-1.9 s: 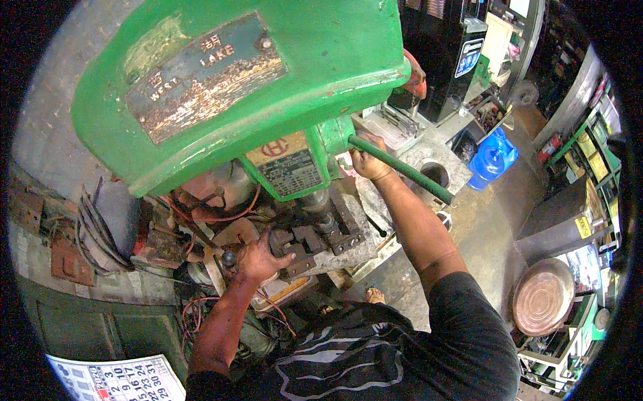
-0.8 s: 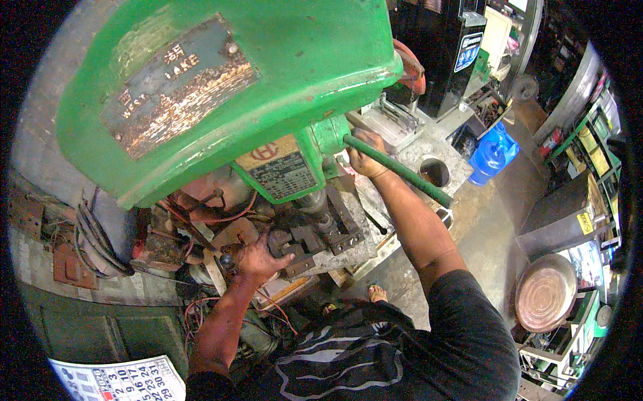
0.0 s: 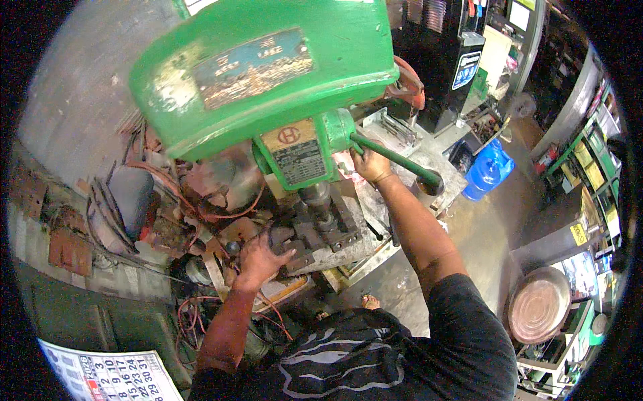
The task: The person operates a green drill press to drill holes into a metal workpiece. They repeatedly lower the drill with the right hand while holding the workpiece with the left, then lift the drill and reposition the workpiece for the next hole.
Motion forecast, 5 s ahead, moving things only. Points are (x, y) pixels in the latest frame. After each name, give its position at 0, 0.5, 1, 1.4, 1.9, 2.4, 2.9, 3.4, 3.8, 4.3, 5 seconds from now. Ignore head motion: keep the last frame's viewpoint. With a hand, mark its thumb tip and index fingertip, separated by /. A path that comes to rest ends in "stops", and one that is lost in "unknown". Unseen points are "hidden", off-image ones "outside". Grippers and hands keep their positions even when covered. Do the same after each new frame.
green three-spoke drill press feed handle: (370, 145) (368, 143) (362, 143) (376, 133) (366, 138) (367, 137) (360, 141) (367, 141) (372, 138) stops
left hand: (292, 253)/(268, 227) (383, 261)/(387, 222) (432, 206)/(429, 178) (421, 221)/(416, 193) (408, 213)/(420, 182) (425, 187)/(427, 176) (390, 184)/(411, 129) (267, 266)/(246, 249) (264, 246)/(249, 231) stops
right hand: (351, 146)/(348, 142) (350, 149)/(349, 144) (400, 170)/(400, 167) (415, 192)/(416, 188) (416, 173)/(413, 175) (404, 158)/(394, 155) (408, 130)/(390, 141) (418, 181)/(407, 166) (394, 171)/(402, 163) (405, 181)/(400, 157) (399, 166)/(403, 155)

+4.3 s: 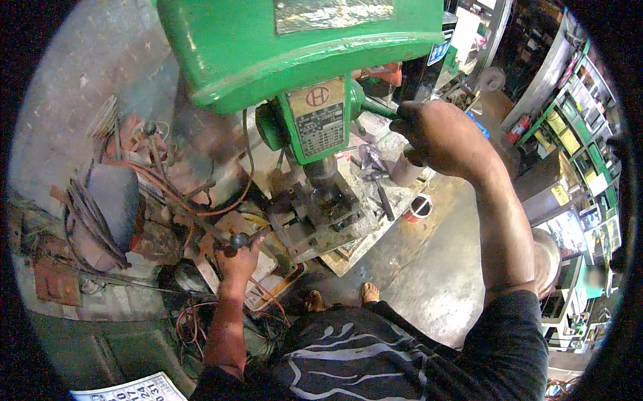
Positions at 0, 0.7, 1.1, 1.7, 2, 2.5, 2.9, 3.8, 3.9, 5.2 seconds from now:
left hand: (262, 239)/(241, 230) (261, 241)/(244, 230) (260, 241)/(242, 233) (259, 237)/(239, 234) (260, 238)/(240, 235) (261, 238)/(239, 239) (259, 239)/(239, 234) (260, 240)/(240, 237) (261, 242)/(242, 236) (292, 241)/(259, 220)
right hand: (413, 149)/(405, 127) (406, 135)/(408, 125) (401, 130)/(408, 128) (401, 131)/(407, 128) (398, 130)/(408, 128) (403, 130)/(408, 127) (401, 130)/(409, 128) (409, 129)/(409, 126) (407, 118)/(401, 114) (366, 44)/(350, 29)

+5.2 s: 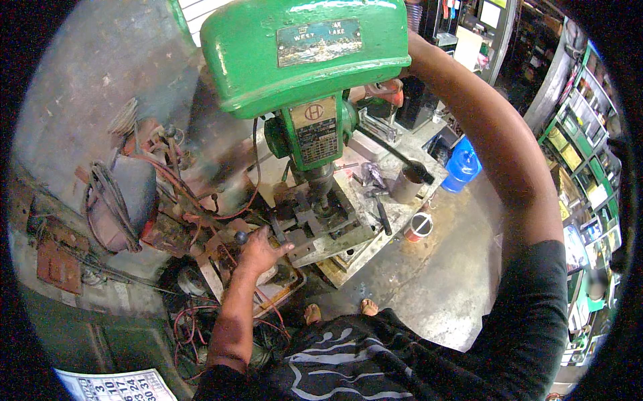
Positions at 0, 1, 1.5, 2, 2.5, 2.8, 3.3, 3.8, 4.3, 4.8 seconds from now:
right hand: (362, 68)/(349, 54) (386, 145)/(388, 142) (384, 145)/(391, 144) stops

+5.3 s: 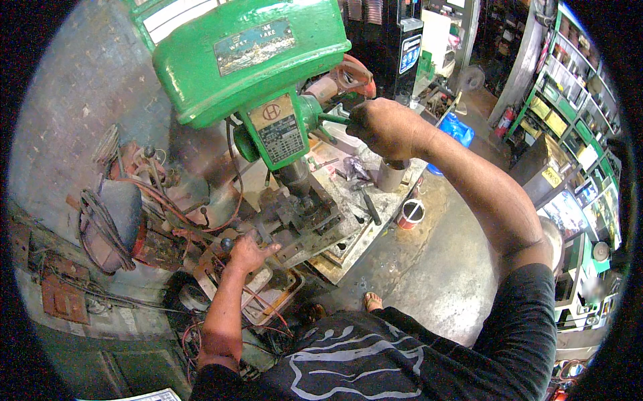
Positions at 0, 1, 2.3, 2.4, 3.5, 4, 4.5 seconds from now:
right hand: (357, 135)/(364, 134) (357, 137)/(364, 135) (364, 140)/(365, 139) (363, 139)/(365, 138) (362, 136)/(364, 136) (360, 132)/(360, 126) (308, 53)/(298, 42)

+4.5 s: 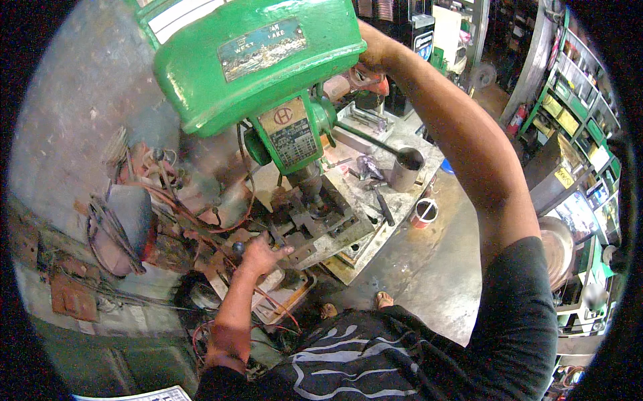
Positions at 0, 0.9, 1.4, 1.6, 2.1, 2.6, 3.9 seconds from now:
left hand: (292, 250)/(263, 233) (280, 268)/(252, 251) (284, 266)/(259, 245) (289, 257)/(267, 239) (301, 250)/(283, 232) (301, 250)/(278, 231) (298, 250)/(273, 234)
right hand: (319, 51)/(308, 40) (396, 173)/(395, 173) (395, 162)/(395, 163) (410, 145)/(410, 152) (397, 199)/(393, 205) (354, 184)/(350, 187) (404, 163)/(400, 148)

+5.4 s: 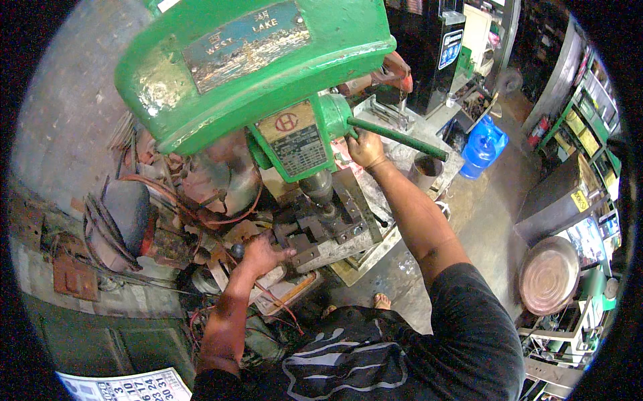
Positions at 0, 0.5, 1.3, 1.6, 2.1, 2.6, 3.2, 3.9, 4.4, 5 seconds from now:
green three-spoke drill press feed handle: (366, 126) (361, 128) (357, 132) (357, 133) (357, 134) (354, 135) (350, 137) (348, 136) (367, 144) (360, 99)
right hand: (346, 135)/(347, 124) (342, 135)/(341, 123) (341, 134)/(338, 126) (342, 136)/(337, 127) (340, 137)/(333, 129) (340, 132)/(338, 127) (338, 133)/(336, 127) (338, 134)/(336, 128) (383, 169)/(387, 151) (370, 32)/(360, 17)

